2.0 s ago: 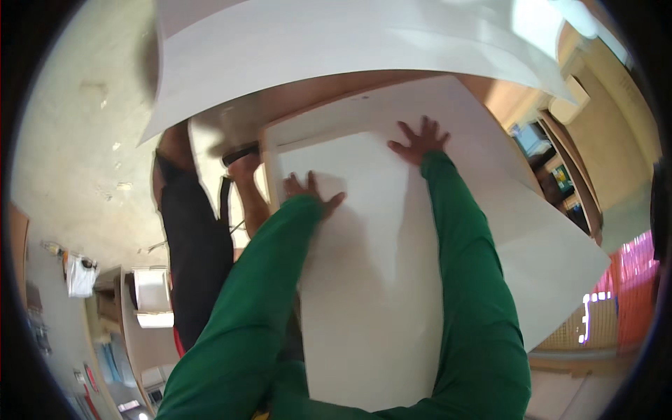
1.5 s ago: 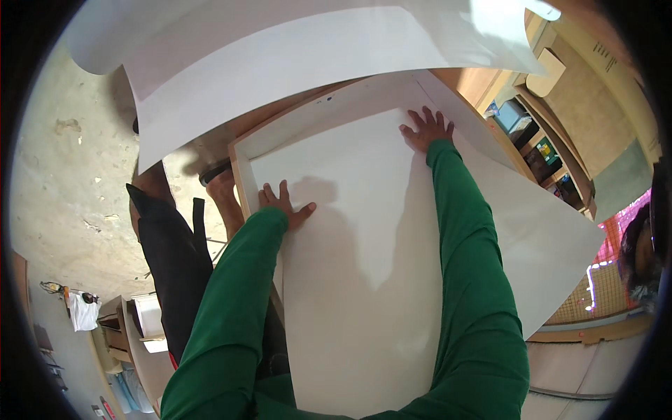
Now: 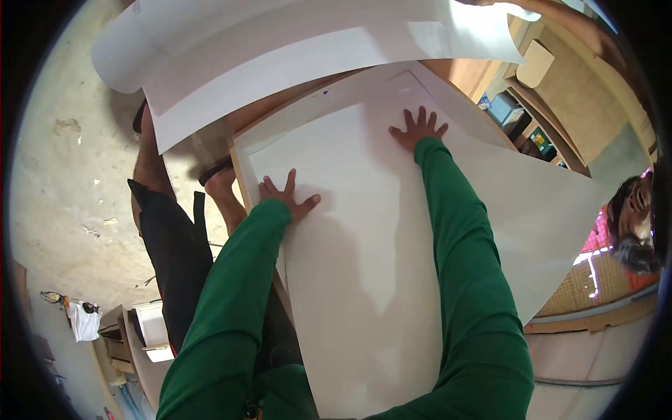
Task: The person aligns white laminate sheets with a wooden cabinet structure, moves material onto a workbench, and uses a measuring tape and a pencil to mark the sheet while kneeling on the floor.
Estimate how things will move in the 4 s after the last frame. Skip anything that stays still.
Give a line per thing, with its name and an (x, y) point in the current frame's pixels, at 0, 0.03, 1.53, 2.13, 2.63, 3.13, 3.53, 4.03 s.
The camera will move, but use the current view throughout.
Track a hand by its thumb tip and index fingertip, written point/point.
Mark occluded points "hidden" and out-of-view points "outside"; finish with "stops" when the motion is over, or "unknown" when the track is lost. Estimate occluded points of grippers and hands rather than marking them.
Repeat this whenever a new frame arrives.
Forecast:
white laminate sheet: (399, 247) (398, 246) (407, 135) (405, 142) (473, 222) (446, 239) (467, 258) (431, 253)
left hand: (318, 200)/(289, 171) (318, 200)/(289, 171) (328, 200)/(328, 175) (353, 185)/(350, 157) (483, 238)/(469, 208) (498, 237)/(512, 202) (512, 257)/(539, 218) (476, 247)/(488, 217)
right hand: (393, 131)/(410, 110) (392, 130)/(409, 110) outside/(388, 415) (405, 382)/(427, 364) (439, 396)/(458, 400) (377, 309)/(392, 309) (347, 298)/(350, 294) (235, 317)/(228, 315)

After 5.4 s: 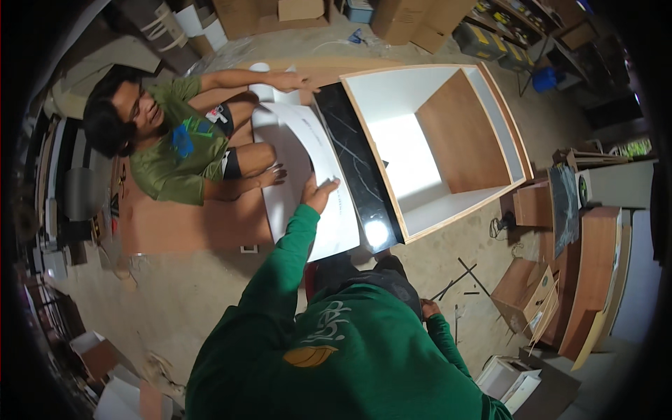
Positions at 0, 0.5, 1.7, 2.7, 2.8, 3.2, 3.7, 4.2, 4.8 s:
white laminate sheet: (326, 173) (326, 172) (314, 157) (309, 170) (301, 170) (324, 175) (331, 190) (332, 195) (309, 197)
left hand: (336, 181)/(330, 172) (339, 206)/(339, 199) (346, 201)/(338, 190) (328, 206)/(321, 208) (322, 208)/(315, 211) (337, 199)/(326, 199) (344, 208)/(336, 200) (337, 216)/(325, 213) (315, 234)/(309, 234)
right hand: (415, 300)/(416, 300) (421, 299)/(419, 290) (435, 283)/(432, 279) (366, 240)/(362, 222) (373, 251)/(372, 237) (433, 300)/(432, 299) (403, 339)/(400, 337) (386, 355)/(383, 353) (356, 361)/(356, 359)

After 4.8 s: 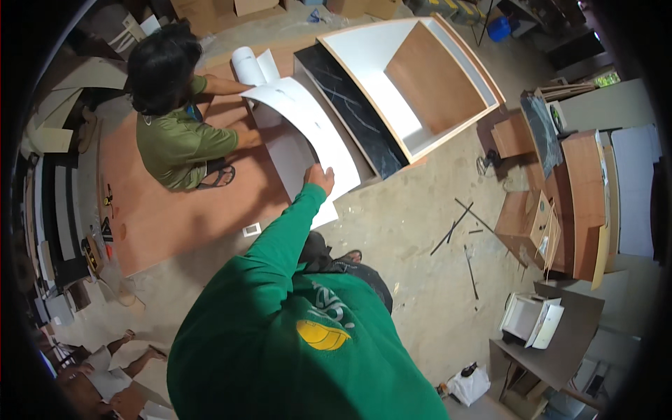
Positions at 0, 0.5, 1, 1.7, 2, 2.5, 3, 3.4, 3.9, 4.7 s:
white laminate sheet: (320, 136) (289, 118) (321, 156) (487, 293) (480, 262) (382, 274) (350, 197) (329, 175) (329, 171) (322, 133)
left hand: (331, 170)/(324, 174) (330, 182)/(321, 187) (379, 271)/(376, 263) (435, 377)/(434, 369) (448, 398)/(448, 387) (396, 306)/(387, 274) (208, 177)/(219, 151) (224, 112)/(229, 114) (265, 95)/(260, 94) (277, 66)/(266, 66)
right hand: (392, 309)/(390, 308) (368, 297)/(372, 293) (399, 287)/(395, 288) (409, 340)/(394, 348) (418, 337)/(404, 333) (450, 320)/(439, 316) (440, 287)/(433, 282) (387, 271)/(381, 271) (362, 274)/(358, 274) (370, 214)/(360, 236)

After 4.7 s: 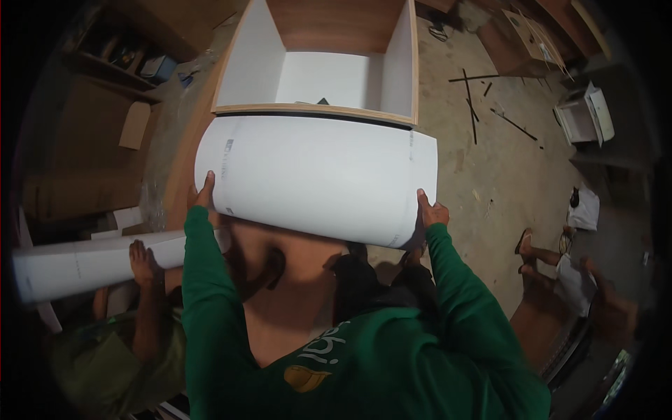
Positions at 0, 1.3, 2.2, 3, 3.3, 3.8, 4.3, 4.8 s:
white laminate sheet: (315, 178) (314, 177) (320, 162) (321, 156) stops
left hand: (213, 174)/(206, 179) (221, 147)/(210, 152) (233, 135)/(213, 143) (233, 134)/(211, 127) (255, 130)/(237, 119) (294, 241)/(294, 244) (322, 267)/(321, 264) (367, 277)/(362, 272)
right hand: (420, 194)/(429, 216) (417, 204)/(428, 229) (426, 162)/(431, 178) (414, 151)/(432, 156) (417, 153)/(439, 160) (413, 148)/(436, 154) (407, 149)/(432, 149) (402, 148)/(420, 145)

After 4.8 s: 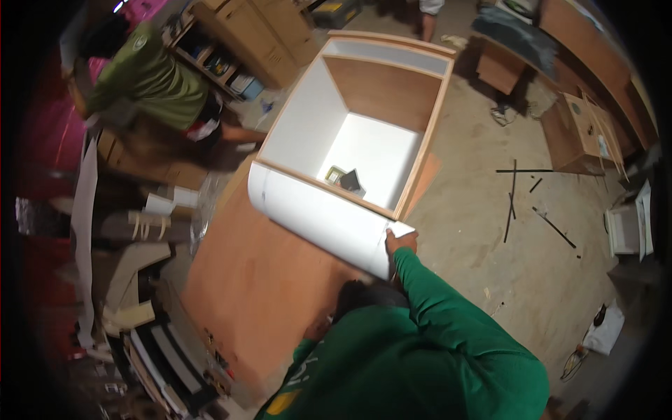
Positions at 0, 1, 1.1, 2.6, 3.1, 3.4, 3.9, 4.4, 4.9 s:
white laminate sheet: (320, 218) (327, 228) (328, 228) (219, 324) (282, 331) (290, 333) (246, 307) (290, 285) (290, 280)
left hand: (326, 323)/(327, 318) (344, 354)/(344, 353) (343, 355)/(343, 354) (243, 346)/(256, 327) (242, 362)/(247, 364) (242, 350)/(244, 350) (221, 329)/(213, 332) (276, 307)/(265, 313) (282, 312)/(270, 320)
right hand: (388, 230)/(411, 231) (391, 224)/(404, 219) (391, 223)/(404, 219) (246, 295)/(256, 299) (324, 274)/(337, 273) (336, 271)/(348, 273) (307, 274)/(317, 271) (340, 269)/(350, 268) (319, 304)/(315, 289)

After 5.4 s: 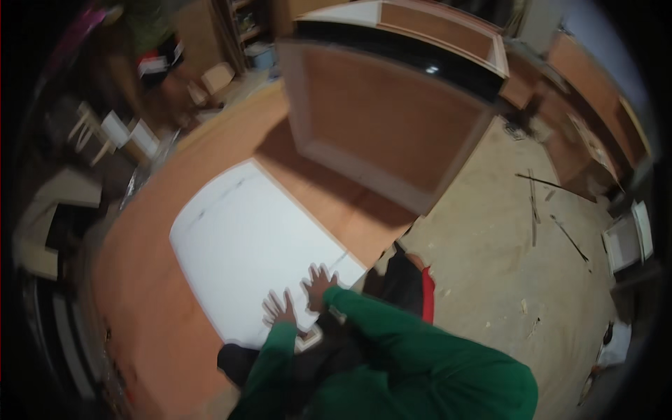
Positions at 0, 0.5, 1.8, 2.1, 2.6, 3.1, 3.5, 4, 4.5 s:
left hand: (310, 335)/(283, 292) (308, 336)/(291, 293) (309, 329)/(295, 289) (299, 327)/(294, 289) (262, 323)/(234, 311) (252, 344)/(226, 343) (249, 362)/(225, 364) outside outside
right hand: (310, 309)/(304, 280) (328, 307)/(323, 271) (325, 309)/(328, 270) (315, 297)/(315, 263) (314, 310)/(307, 285) (299, 309)/(290, 281) (290, 310)/(278, 277) (275, 367)/(268, 323) (171, 328)/(190, 309)

